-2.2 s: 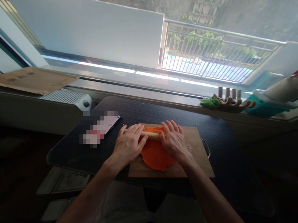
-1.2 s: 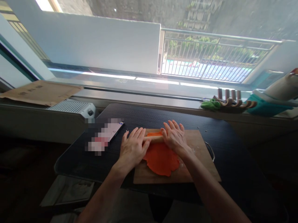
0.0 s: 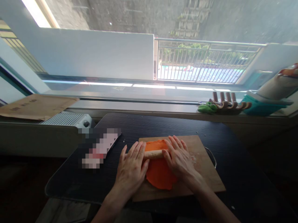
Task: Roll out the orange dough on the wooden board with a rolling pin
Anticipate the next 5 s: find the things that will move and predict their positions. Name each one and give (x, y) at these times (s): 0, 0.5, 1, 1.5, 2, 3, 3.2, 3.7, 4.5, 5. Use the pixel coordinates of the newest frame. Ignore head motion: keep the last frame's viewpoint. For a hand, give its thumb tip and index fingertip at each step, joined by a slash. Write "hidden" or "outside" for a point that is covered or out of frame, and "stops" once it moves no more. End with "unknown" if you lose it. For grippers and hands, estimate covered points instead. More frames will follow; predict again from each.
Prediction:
wooden rolling pin: (153, 154) (151, 161) (153, 147) (158, 146) (182, 142) (161, 155) (158, 158) (153, 153) (151, 149) (150, 147)
left hand: (146, 160)/(146, 146) (142, 176)/(144, 156) (146, 149)/(147, 139) (134, 153)/(136, 143) (156, 144)/(155, 145) (133, 149)/(132, 138) (140, 156)/(141, 145) (143, 158)/(142, 145) (143, 153)/(143, 141) (144, 151)/(142, 140)
right hand: (165, 151)/(165, 141) (167, 165)/(165, 150) (164, 143)/(164, 135) (172, 151)/(170, 148) (189, 150)/(189, 148) (176, 160)/(174, 156) (170, 163)/(167, 158) (164, 143)/(162, 137) (158, 136)/(159, 132) (156, 133)/(157, 128)

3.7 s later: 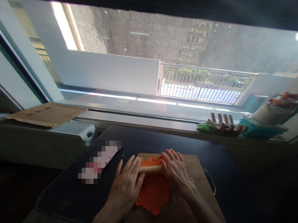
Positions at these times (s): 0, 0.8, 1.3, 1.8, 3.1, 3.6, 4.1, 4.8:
wooden rolling pin: (152, 170) (150, 165) (150, 163) (150, 166) (152, 170) (154, 157) (153, 155) (154, 158)
left hand: (141, 174)/(142, 160) (142, 169)/(143, 156) (143, 167)/(142, 155) (142, 169)/(142, 156) (144, 175)/(144, 160) (149, 148)/(148, 143) (151, 143)/(149, 139) (151, 148)/(148, 141)
right hand: (163, 160)/(162, 153) (158, 152)/(159, 147) (156, 149)/(158, 144) (157, 152)/(159, 145) (161, 169)/(161, 158) (159, 152)/(162, 146) (159, 147)/(162, 142) (161, 158)/(164, 149)

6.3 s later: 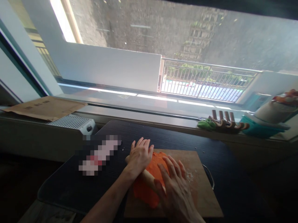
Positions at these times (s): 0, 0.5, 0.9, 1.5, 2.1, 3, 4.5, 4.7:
wooden rolling pin: (149, 178) (149, 185) (154, 170) (152, 172) (146, 186) (147, 172) stops
left hand: (152, 145)/(151, 141) (149, 156)/(152, 148) (157, 138)/(157, 132) (153, 141)/(153, 133) (145, 163)/(145, 150) (141, 156)/(140, 145) (144, 180)/(146, 162) (145, 184)/(147, 165)
right hand: (157, 177)/(157, 163) (156, 191)/(158, 175) (167, 162)/(168, 154) (167, 164)/(168, 155) (162, 183)/(162, 168) (161, 148)/(162, 141) (164, 159)/(163, 151) (165, 158)/(164, 150)

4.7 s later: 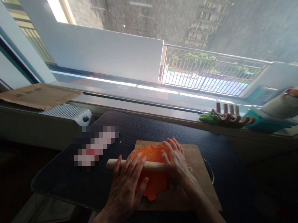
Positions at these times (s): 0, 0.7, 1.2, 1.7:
wooden rolling pin: (143, 166) (150, 148) (145, 152) (140, 157)
left hand: (142, 177)/(146, 158) (145, 135)/(144, 131) (137, 156)/(139, 146) (129, 163)/(134, 152)
right hand: (164, 151)/(163, 142) (165, 132)/(165, 126) (154, 131)/(153, 129) (151, 139)/(152, 134)

